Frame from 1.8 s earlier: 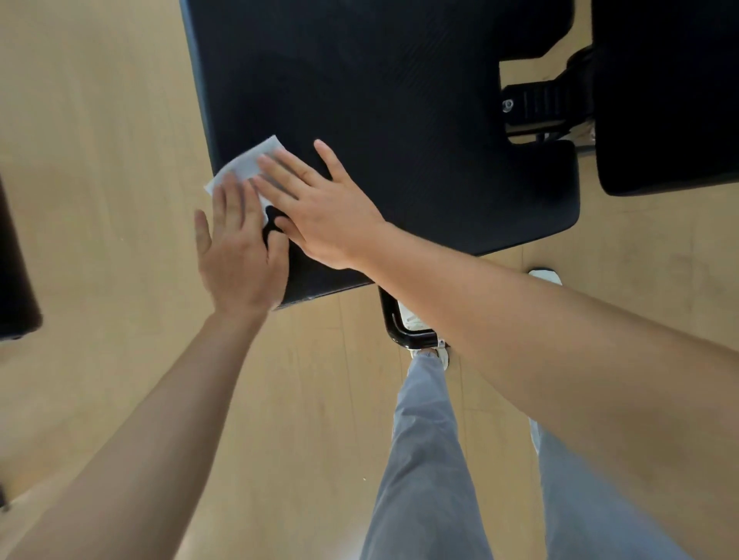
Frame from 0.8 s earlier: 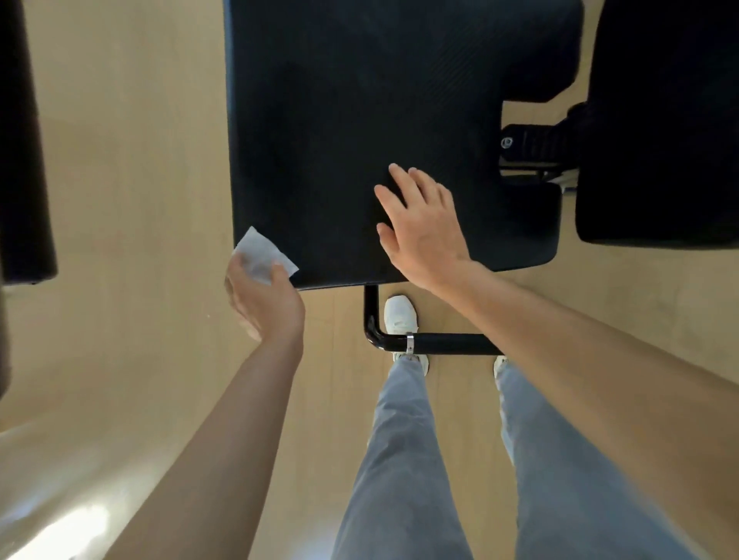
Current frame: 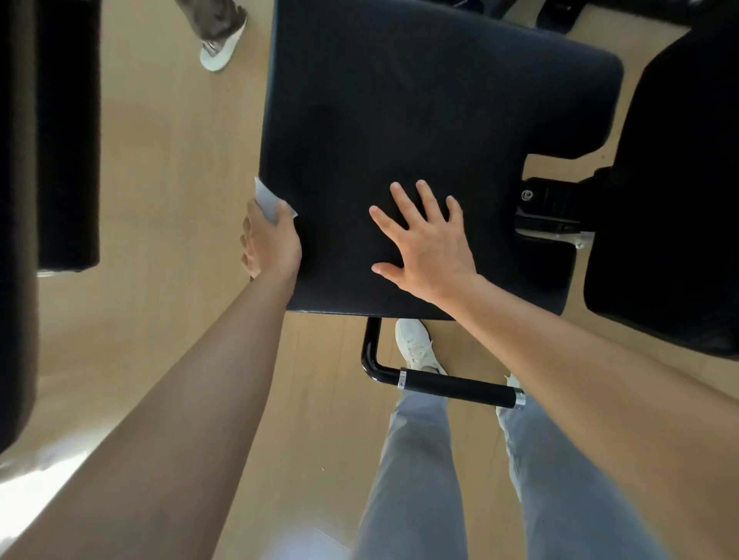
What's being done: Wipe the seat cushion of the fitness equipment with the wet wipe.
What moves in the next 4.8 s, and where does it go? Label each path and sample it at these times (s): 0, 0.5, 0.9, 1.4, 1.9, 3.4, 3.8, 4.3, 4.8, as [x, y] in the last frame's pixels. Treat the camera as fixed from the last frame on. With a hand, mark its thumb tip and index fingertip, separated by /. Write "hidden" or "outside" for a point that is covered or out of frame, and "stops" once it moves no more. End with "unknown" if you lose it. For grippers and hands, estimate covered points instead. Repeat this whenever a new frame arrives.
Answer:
white wet wipe: [269, 201] [271, 133] [275, 78] outside outside [492, 28] [563, 31] [600, 48] [618, 106]
left hand: [274, 205]/[259, 205] [277, 134]/[263, 137] [276, 88]/[264, 86] outside outside/[355, 5] [450, 86]/[411, 30] [473, 133]/[442, 63] [474, 133]/[443, 62] [471, 133]/[443, 69]
right hand: [377, 263]/[380, 203] [397, 208]/[408, 155] [415, 152]/[441, 82] [431, 150]/[444, 85] [438, 149]/[447, 87] [476, 53]/[501, 18] [521, 58]/[583, 36] [531, 53]/[571, 26] [537, 116]/[607, 101]

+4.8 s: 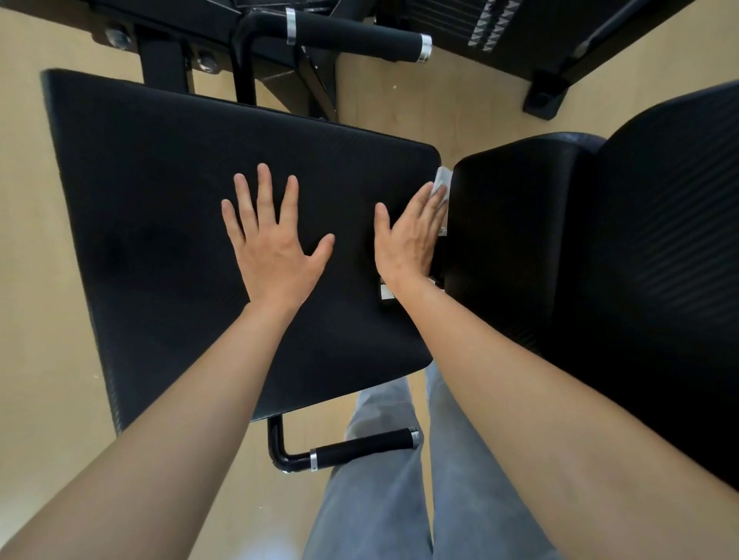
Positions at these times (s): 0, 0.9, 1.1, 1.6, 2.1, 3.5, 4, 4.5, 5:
white wet wipe: [442, 194] [385, 279] [386, 291] [433, 314] [416, 375] [381, 391] [333, 405] [337, 406] [307, 412]
left hand: [325, 231]/[283, 175] [318, 297]/[291, 251] [320, 297]/[293, 251] [336, 326]/[309, 280] [333, 375]/[306, 332] [330, 384]/[305, 342] [290, 419]/[290, 397] [307, 399]/[338, 403] [285, 414]/[297, 404]
right hand: [381, 204]/[434, 186] [349, 335]/[369, 269] [365, 339]/[377, 290] [374, 339]/[427, 314] [396, 371]/[408, 367] [418, 369]/[378, 383] [370, 374]/[331, 397] [377, 376]/[334, 402] [351, 380]/[320, 400]

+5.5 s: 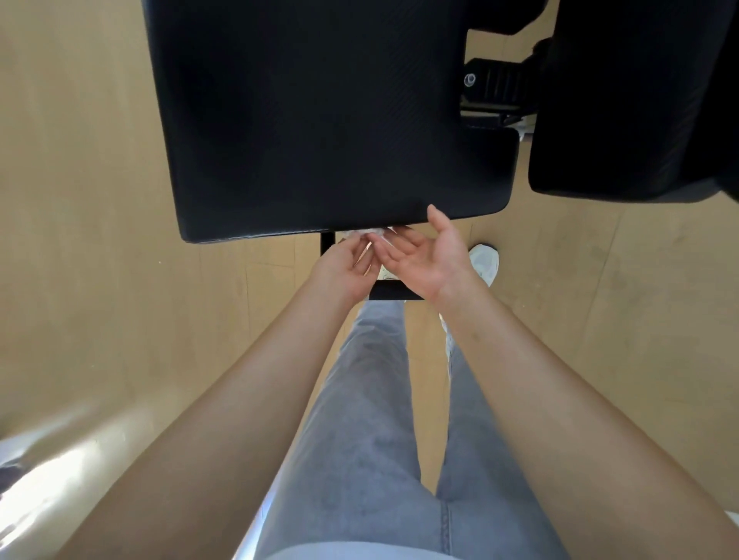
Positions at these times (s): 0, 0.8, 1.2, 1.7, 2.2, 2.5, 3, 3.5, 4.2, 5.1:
white wet wipe: [364, 233] [237, 244] [239, 240] [266, 173] [318, 162] [335, 128] [328, 129] [319, 107] [303, 54] [376, 10]
left hand: [364, 233]/[372, 232] [239, 239]/[249, 240] [251, 243]/[251, 245] [272, 194]/[279, 185] [310, 178]/[307, 173] [325, 147]/[325, 150] [303, 176]/[278, 136] [305, 182]/[279, 137] [303, 185]/[271, 135] [299, 196]/[266, 144]
right hand: [419, 207]/[386, 226] [396, 205]/[390, 216] [392, 214]/[385, 232] [362, 223]/[356, 179] [347, 204]/[337, 158] [365, 169]/[362, 124] [345, 177]/[335, 134] [339, 163]/[330, 122] [331, 118]/[311, 68] [367, 70]/[377, 23]

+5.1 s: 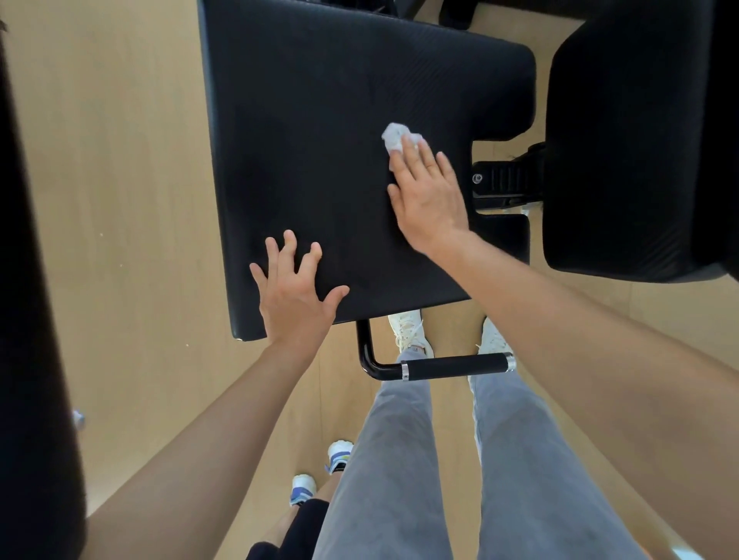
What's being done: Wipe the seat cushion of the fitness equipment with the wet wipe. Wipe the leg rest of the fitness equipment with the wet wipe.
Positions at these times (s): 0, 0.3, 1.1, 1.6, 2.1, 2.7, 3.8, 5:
white wet wipe: [400, 141] [386, 280] [501, 447] outside outside outside outside outside
left hand: [340, 291]/[310, 249] [342, 290]/[313, 250] [491, 443]/[473, 393] [282, 528]/[297, 528] outside outside outside outside
right hand: [395, 185]/[400, 148] [425, 312]/[395, 289] [510, 427]/[501, 430] outside outside outside outside outside

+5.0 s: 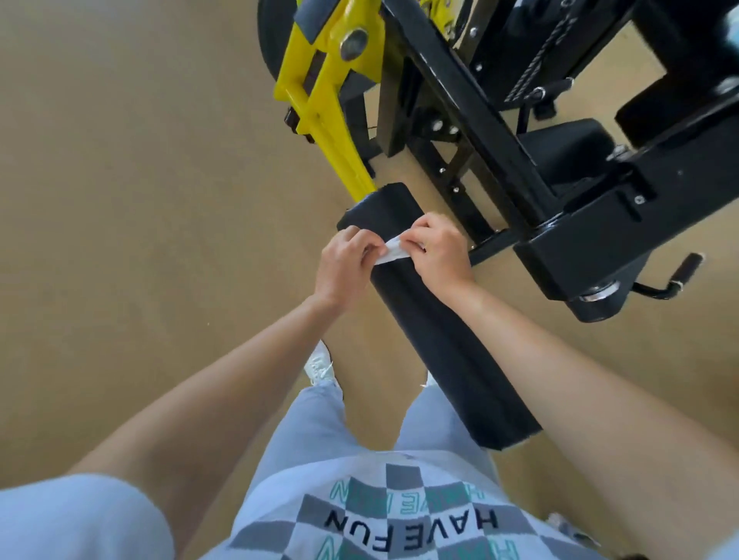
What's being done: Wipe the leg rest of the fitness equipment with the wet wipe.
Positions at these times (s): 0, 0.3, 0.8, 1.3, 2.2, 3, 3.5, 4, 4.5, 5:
white wet wipe: [393, 249] [377, 217] [378, 214] [378, 209] [406, 235] [470, 347] [509, 402] [482, 358] [472, 351] [451, 266]
left hand: [376, 250]/[377, 251] [359, 214]/[358, 216] [362, 214]/[359, 215] [373, 189]/[390, 181] [372, 195]/[395, 184] [408, 215]/[410, 191] [408, 217]/[407, 193] [383, 227]/[394, 197] stops
right hand: [408, 243]/[406, 242] [391, 211]/[390, 209] [390, 212]/[387, 214] [376, 204]/[404, 202] [389, 239]/[427, 225] [458, 350]/[500, 351] [501, 405]/[539, 413] [469, 363]/[507, 348] [452, 364]/[484, 347] [418, 285]/[445, 259]

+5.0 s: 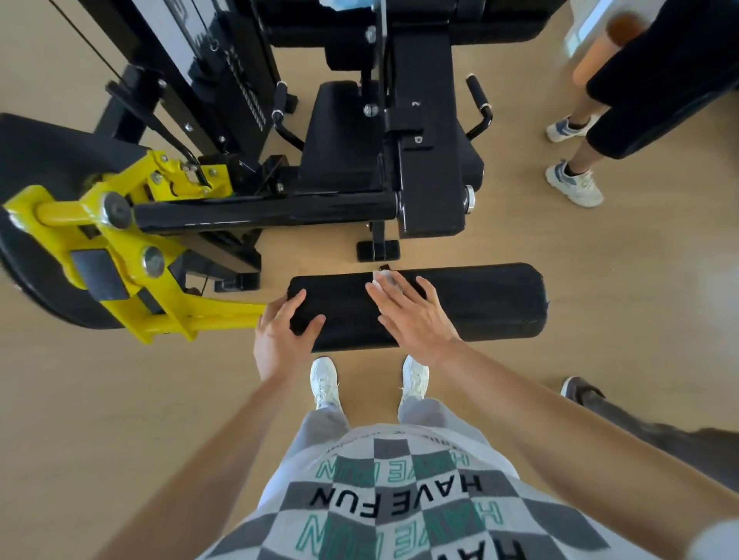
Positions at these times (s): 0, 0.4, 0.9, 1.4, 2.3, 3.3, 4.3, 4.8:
white wet wipe: [385, 282] [400, 301] [395, 299] [316, 298] [528, 295] [356, 302] [492, 290] [504, 290]
left hand: [320, 317]/[302, 292] [318, 317]/[301, 293] [316, 318]/[301, 293] [291, 316]/[288, 297] [368, 300]/[347, 276] [294, 327]/[288, 301] [356, 299]/[335, 275] [368, 324]/[346, 287]
right hand: [385, 317]/[376, 283] [401, 329]/[408, 285] [399, 338]/[388, 294] [299, 349]/[299, 300] [492, 315]/[527, 287] [341, 348]/[349, 296] [462, 311]/[491, 281] [467, 310]/[496, 277]

